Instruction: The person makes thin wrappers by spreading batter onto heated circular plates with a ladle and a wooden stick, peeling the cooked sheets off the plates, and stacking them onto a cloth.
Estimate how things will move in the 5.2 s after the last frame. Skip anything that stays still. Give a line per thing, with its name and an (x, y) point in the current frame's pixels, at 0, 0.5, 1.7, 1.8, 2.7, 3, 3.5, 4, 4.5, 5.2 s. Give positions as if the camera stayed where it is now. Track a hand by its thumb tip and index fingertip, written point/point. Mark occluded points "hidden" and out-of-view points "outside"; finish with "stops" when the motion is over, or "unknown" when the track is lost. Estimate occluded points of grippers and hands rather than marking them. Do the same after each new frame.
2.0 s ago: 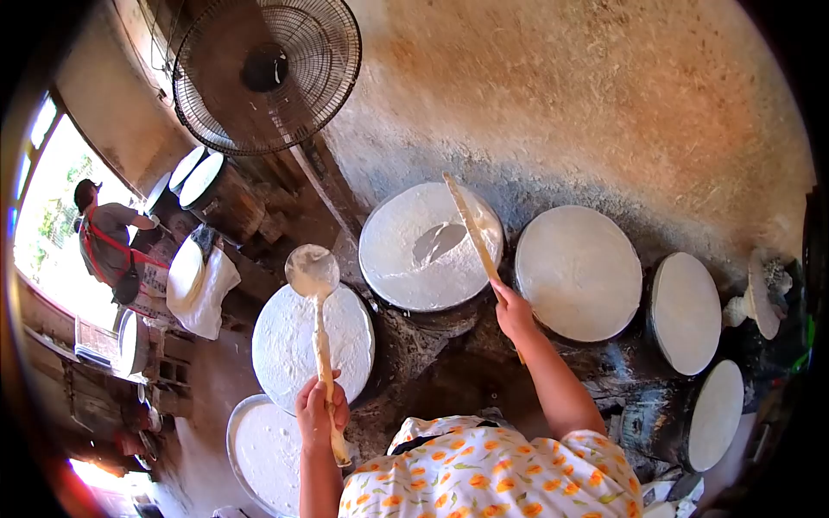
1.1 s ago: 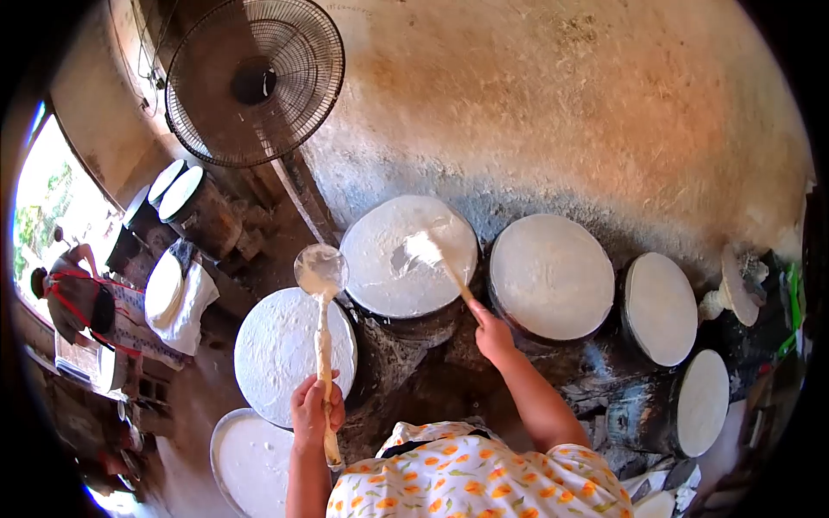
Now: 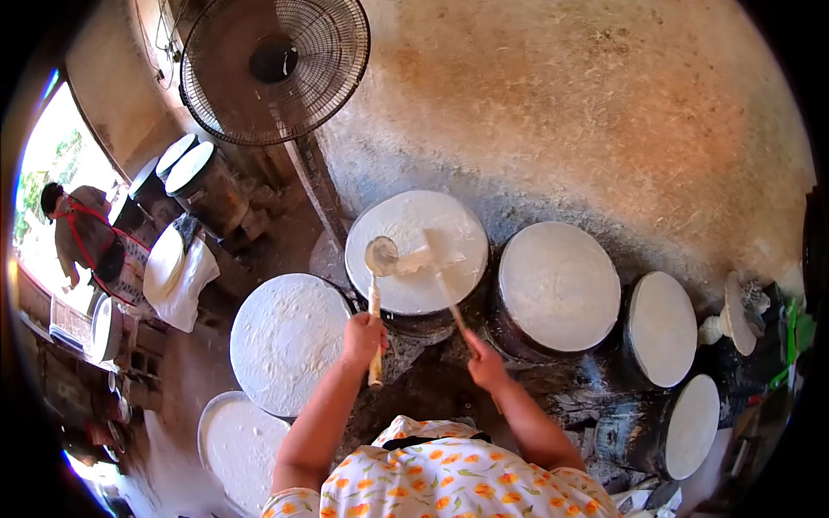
metal ladle with wooden handle: (374, 303) (344, 324) (260, 474) (266, 474) (283, 477) (283, 473) (289, 456) stops
flat wooden spreading stick: (453, 308) (405, 274) (314, 342) (309, 343) (293, 360) (319, 354) (324, 410) outside outside outside
left hand: (377, 320)/(382, 329) (335, 351)/(351, 347) (261, 483)/(264, 478) (267, 481)/(270, 478) (285, 485)/(288, 483) (286, 479)/(290, 477) (340, 483)/(342, 475) outside outside outside
right hand: (475, 359)/(469, 333) (469, 352)/(453, 326) (373, 374)/(347, 361) (366, 384)/(341, 363) (356, 385)/(327, 375) (382, 387)/(355, 375) (401, 429)/(368, 427) (389, 513)/(371, 513) outside (348, 491)/(337, 483)

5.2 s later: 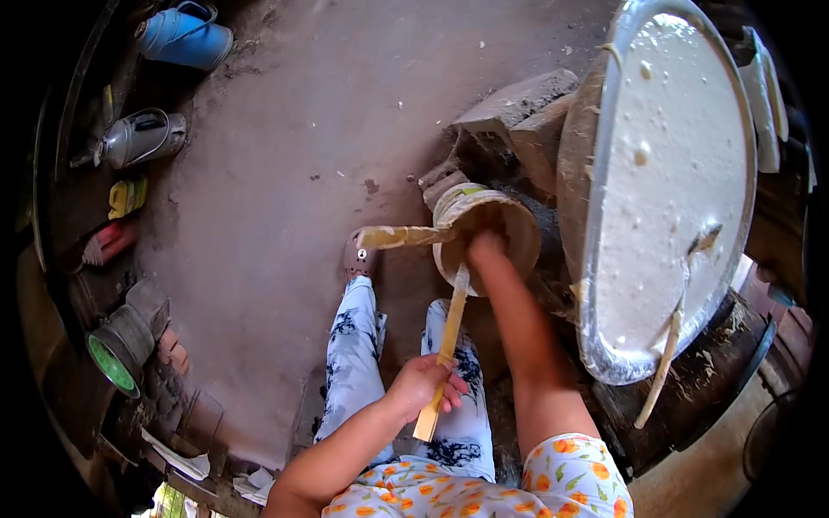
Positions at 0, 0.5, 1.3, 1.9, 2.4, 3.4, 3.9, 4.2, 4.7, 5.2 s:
flat wooden spreading stick: (448, 343) (456, 344) (423, 336) (463, 356) (450, 338) (440, 316) (433, 311) (428, 311) (448, 321) (449, 323)
yellow slotted plastic scraper: hidden (507, 241) (476, 312) (468, 292) (470, 258) (472, 262) (479, 252) (482, 246) (489, 237) (469, 263)
batter-crusted wooden paddle: (404, 236) (404, 236) (404, 236) (404, 236) (404, 236) (404, 236) (447, 192) (502, 167) (468, 180) (468, 180)
left hand: (450, 364)/(456, 368) (457, 364)/(468, 361) (422, 284)/(460, 316) (476, 314)/(486, 329) (476, 292)/(473, 320) (451, 313)/(451, 324) (441, 313)/(448, 312) (438, 312)/(444, 314) (454, 328)/(458, 314) (461, 326)/(465, 323)
right hand: (467, 234)/(481, 208) (520, 259)/(515, 227) (509, 319)/(514, 321) (488, 332)/(481, 309) (473, 312)/(475, 268) (487, 265)/(470, 244) (486, 232)/(481, 224) (488, 226)/(488, 222) (512, 259)/(502, 230) (491, 291)/(468, 267)

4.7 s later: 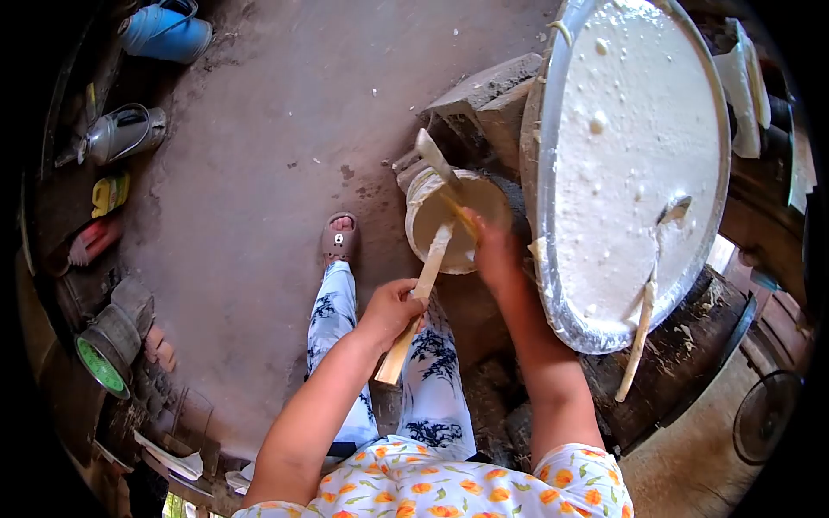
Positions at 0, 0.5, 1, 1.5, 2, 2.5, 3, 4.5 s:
flat wooden spreading stick: (421, 295) (422, 297) (414, 292) (396, 298) (389, 341) (339, 430) hidden (614, 474)
yellow slotted plastic scraper: (459, 214) (440, 239) (442, 227) hidden hidden hidden hidden hidden
batter-crusted wooden paddle: (438, 161) (438, 161) (438, 161) (494, 160) (487, 157) hidden hidden hidden
left hand: (426, 301)/(431, 288) (433, 300)/(438, 297) (421, 296)/(427, 292) (402, 309)/(404, 313) (364, 386)/(382, 379) (301, 501)/(345, 482) outside (636, 448)/(637, 440)
right hand: (482, 235)/(471, 207) (462, 267)/(439, 243) (460, 242)/(440, 215) (461, 208)/(463, 209) (483, 206)/(481, 206) (505, 343)/(498, 307) outside/(490, 505) (557, 511)/(580, 496)

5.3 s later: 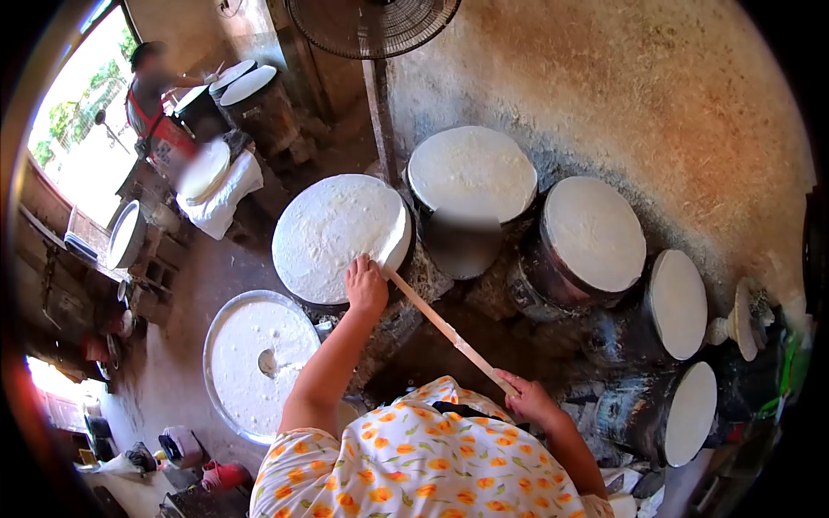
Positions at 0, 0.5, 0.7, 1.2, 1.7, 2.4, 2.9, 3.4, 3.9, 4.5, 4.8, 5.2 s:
metal ladle with wooden handle: (278, 364) (278, 364) (278, 364) (278, 364) (278, 364) (278, 364) (278, 364) (278, 364) (263, 364) (196, 384) (112, 386) (218, 408)
flat wooden spreading stick: (447, 330) (469, 318) (472, 331) (533, 396) (526, 450) (516, 501) (536, 437) (420, 336) (372, 299) (332, 285) (312, 291) (313, 303)
thin round white wrapper: (339, 238) (294, 198) (278, 175) (465, 325) outside outside outside hidden hidden hidden hidden hidden
left hand: (376, 277)/(371, 261) (261, 196)/(258, 199) (245, 158)/(242, 160) (433, 304)/(445, 303) outside (563, 508)/(561, 508) (461, 442)/(461, 440) (338, 392)/(356, 398) (266, 362)/(267, 364) (206, 409)/(217, 401) (133, 425)/(142, 416) (226, 430)/(237, 428)
right hand: (512, 399)/(497, 372) (506, 400)/(503, 372) (495, 413)/(498, 383) (509, 469)/(522, 446) outside outside (519, 508)/(525, 494) (485, 416)/(468, 398) (444, 366)/(424, 348) (417, 319)/(392, 308) (399, 318)/(372, 309) (401, 328)/(373, 319)

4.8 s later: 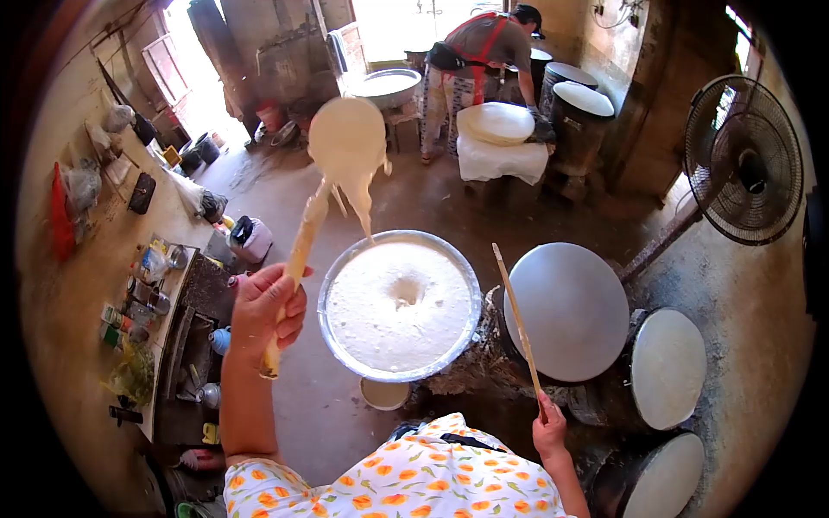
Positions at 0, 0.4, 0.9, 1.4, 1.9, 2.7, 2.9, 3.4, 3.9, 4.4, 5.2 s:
metal ladle with wooden handle: (311, 223) (361, 320) (384, 320) (575, 304) (587, 300) (568, 275) (564, 275) (546, 263) (543, 248) (525, 254) (494, 274)
flat wooden spreading stick: (521, 329) (509, 336) (495, 339) (600, 339) (603, 384) (599, 325) (611, 358) (561, 318) (558, 310) (556, 319) (560, 339)
left hand: (289, 274)/(308, 274) (346, 338)/(355, 345) (376, 341)/(380, 345) (567, 337)/(565, 347) (561, 322)/(568, 305) (548, 295)/(554, 291) (542, 294)/(547, 291) (522, 284)/(526, 292) (518, 272)/(532, 272) (505, 284)/(516, 281) (483, 316)/(492, 309)
right hand: (542, 413)/(541, 392) (535, 420)/(533, 397) (529, 427)/(525, 404) (586, 435)/(597, 412) (571, 465)/(587, 443) (577, 386)/(591, 362) (570, 421)/(589, 402) (552, 391)/(559, 366) (559, 386)/(564, 359) (577, 395)/(575, 367) (609, 402)/(596, 379)

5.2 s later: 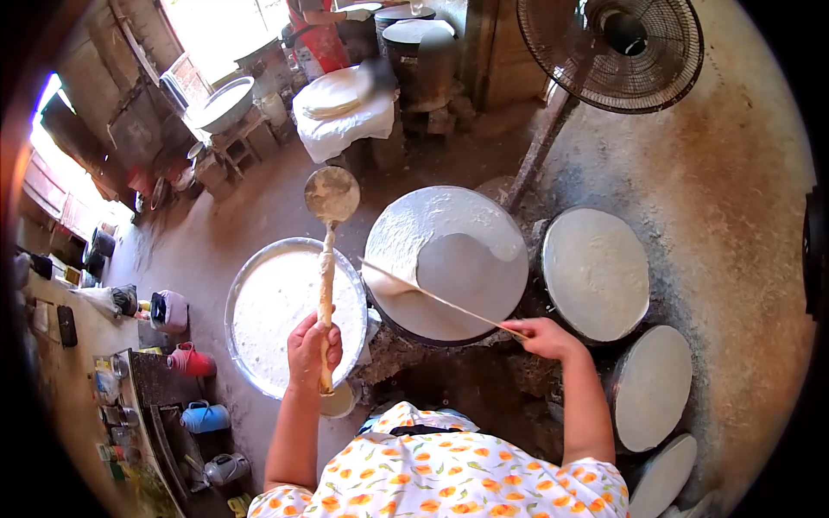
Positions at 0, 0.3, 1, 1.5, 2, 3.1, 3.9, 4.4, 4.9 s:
metal ladle with wooden handle: (326, 269) (334, 283) (319, 299) (295, 311) (318, 314) (324, 315) (340, 317) (344, 321) (361, 313)
flat wooden spreading stick: (440, 299) (435, 283) (436, 327) (409, 331) (489, 346) (498, 253) (469, 293) (496, 296) (465, 266)
left hand: (322, 323)/(333, 309) (330, 333)/(340, 317) (311, 351)/(324, 337) (285, 355)/(298, 344) (302, 356)/(316, 346) (317, 366)/(327, 354) (326, 366)/(338, 354) (328, 366)/(335, 370) (350, 350)/(355, 358)
right hand: (530, 345)/(503, 326) (511, 326)/(489, 301) (494, 402)/(486, 380) (438, 412)/(427, 387) (484, 432)/(487, 408) (524, 319)/(519, 298) (490, 373)/(489, 344) (502, 368)/(503, 342) (493, 337)/(489, 309)

